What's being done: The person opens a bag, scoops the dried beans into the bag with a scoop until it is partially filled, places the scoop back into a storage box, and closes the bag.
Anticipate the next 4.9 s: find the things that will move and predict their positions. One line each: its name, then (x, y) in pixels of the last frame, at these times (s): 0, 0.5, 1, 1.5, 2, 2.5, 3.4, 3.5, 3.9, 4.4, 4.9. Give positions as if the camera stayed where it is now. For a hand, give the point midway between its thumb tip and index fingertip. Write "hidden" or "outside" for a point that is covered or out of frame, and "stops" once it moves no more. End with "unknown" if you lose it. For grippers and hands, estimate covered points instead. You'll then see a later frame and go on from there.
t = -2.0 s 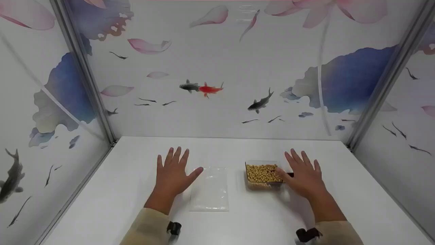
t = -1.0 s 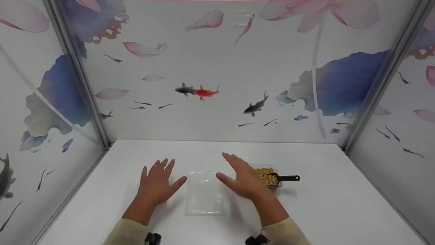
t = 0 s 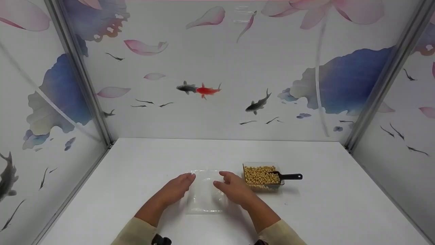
clear plastic zip bag: (207, 192) (205, 186) (211, 184) (239, 181) (246, 173) (242, 174) (244, 178) stops
left hand: (198, 174) (192, 168) (200, 163) (226, 158) (232, 156) (233, 157) (245, 151) (246, 151) (246, 154) (249, 158) (249, 161)
right hand: (220, 177) (226, 168) (237, 162) (264, 161) (268, 164) (262, 165) (255, 150) (254, 151) (250, 155) (249, 159) (247, 161)

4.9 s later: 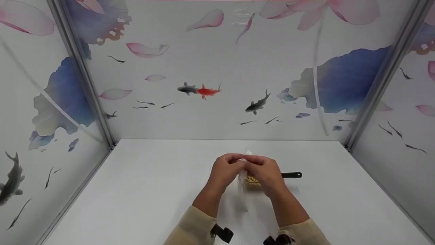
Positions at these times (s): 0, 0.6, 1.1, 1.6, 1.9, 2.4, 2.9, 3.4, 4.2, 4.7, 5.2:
left hand: (249, 159) (246, 161) (245, 161) (233, 156) (233, 156) (241, 156) (242, 161) (241, 160) (244, 159) (242, 162) (239, 162)
right hand: (247, 160) (246, 161) (248, 161) (263, 158) (265, 158) (263, 157) (260, 156) (258, 158) (257, 159) (270, 154) (284, 163)

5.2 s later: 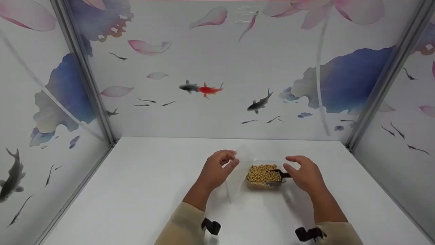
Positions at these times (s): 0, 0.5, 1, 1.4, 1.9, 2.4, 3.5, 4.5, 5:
clear plastic zip bag: (238, 173) (238, 172) (238, 172) (238, 172) (238, 171) (235, 171) (228, 174) stops
black plastic scoop: (279, 176) (280, 175) (279, 174) (279, 171) (278, 167) (278, 158) (249, 145) (272, 155) (281, 162)
left hand: (240, 161) (240, 160) (240, 160) (240, 160) (240, 160) (238, 159) (231, 157) stops
right hand: (286, 163) (285, 175) (286, 173) (288, 170) (287, 167) (287, 159) (259, 143) (282, 155) (291, 162)

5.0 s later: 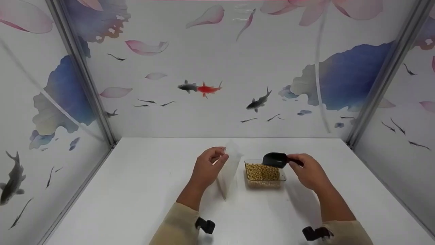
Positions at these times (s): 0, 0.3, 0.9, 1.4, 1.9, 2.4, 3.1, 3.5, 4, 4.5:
black plastic scoop: (281, 160) (280, 165) (273, 172) (270, 172) (269, 172) (269, 170) (274, 160) (271, 156) (258, 146) (253, 144)
right hand: (291, 160) (290, 164) (280, 171) (277, 172) (277, 171) (279, 168) (283, 161) (282, 156) (270, 148) (264, 143)

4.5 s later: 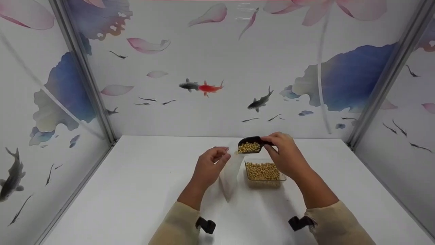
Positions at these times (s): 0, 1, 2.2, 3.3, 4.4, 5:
black plastic scoop: (254, 144) (260, 142) (282, 171) (269, 173) (271, 167) (271, 155)
right hand: (265, 143) (272, 141) (291, 168) (276, 173) (280, 166) (282, 155)

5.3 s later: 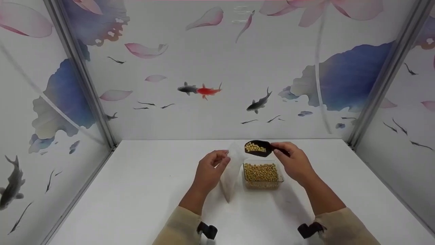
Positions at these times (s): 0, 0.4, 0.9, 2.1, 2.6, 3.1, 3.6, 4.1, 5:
black plastic scoop: (264, 148) (251, 146) (253, 146) (275, 155) (277, 164) (272, 169) (266, 173) (266, 172) (271, 154)
right hand: (275, 149) (263, 146) (264, 145) (286, 155) (287, 163) (279, 169) (274, 172) (275, 170) (282, 156)

